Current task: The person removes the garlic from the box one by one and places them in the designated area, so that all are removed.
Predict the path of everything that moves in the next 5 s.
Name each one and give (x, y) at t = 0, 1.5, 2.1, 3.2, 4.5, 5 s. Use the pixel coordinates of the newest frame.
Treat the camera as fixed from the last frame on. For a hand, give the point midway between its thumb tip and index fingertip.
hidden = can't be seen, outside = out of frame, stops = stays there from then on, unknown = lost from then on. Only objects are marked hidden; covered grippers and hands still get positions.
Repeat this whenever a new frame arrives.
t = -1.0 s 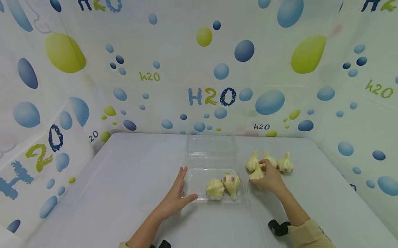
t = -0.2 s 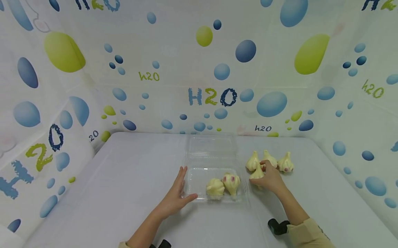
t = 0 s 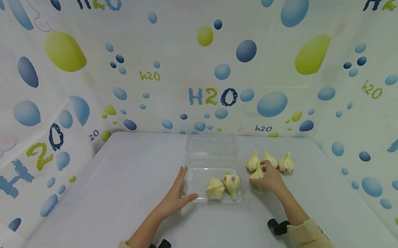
right hand: (251, 173) (252, 162) (241, 166) (219, 173) (205, 184) (202, 185)

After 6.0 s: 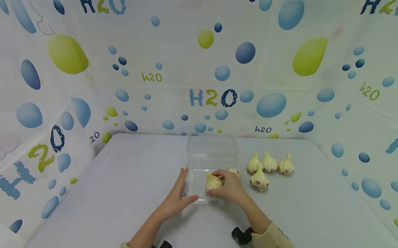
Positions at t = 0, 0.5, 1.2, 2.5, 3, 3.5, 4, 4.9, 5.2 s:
garlic bulb: (214, 183) (217, 178) (228, 173) (253, 167) (260, 165) (268, 166) (274, 166) (278, 169) (277, 171)
right hand: (204, 184) (209, 178) (220, 172) (245, 166) (254, 165) (262, 165) (266, 165) (272, 168) (270, 170)

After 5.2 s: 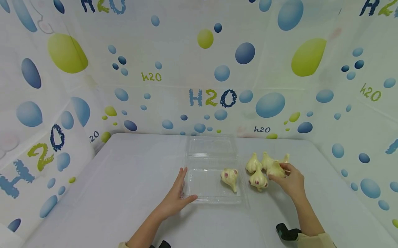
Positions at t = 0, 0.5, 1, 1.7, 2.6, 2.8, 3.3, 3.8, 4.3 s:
garlic bulb: (276, 172) (275, 175) (273, 176) (269, 180) stops
right hand: (269, 170) (269, 173) (267, 174) (267, 172) (267, 164) (266, 163) (261, 162) (248, 163) (237, 165)

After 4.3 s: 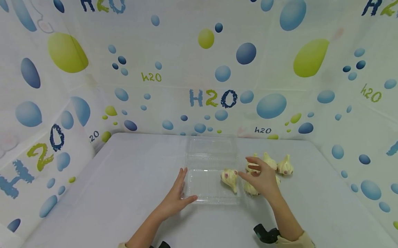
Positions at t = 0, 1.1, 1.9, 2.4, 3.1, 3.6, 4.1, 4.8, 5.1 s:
purple-spotted garlic bulb: (229, 178) (228, 176) (223, 179) (223, 179) (227, 174) (235, 170) (245, 169) (260, 170) (269, 169)
right hand: (237, 166) (219, 174) (214, 180) (215, 179) (217, 174) (225, 169) (235, 168) (251, 165) (259, 165)

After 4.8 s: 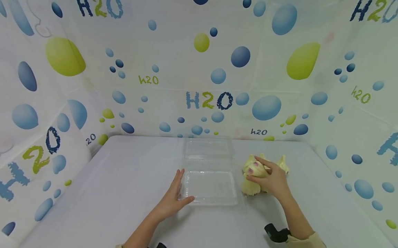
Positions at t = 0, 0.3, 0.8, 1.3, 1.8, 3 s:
purple-spotted garlic bulb: (256, 170) (264, 170) (280, 170) (287, 171) (291, 175) (286, 180)
right hand: (247, 166) (255, 166) (271, 167) (279, 169) (281, 173) (278, 180)

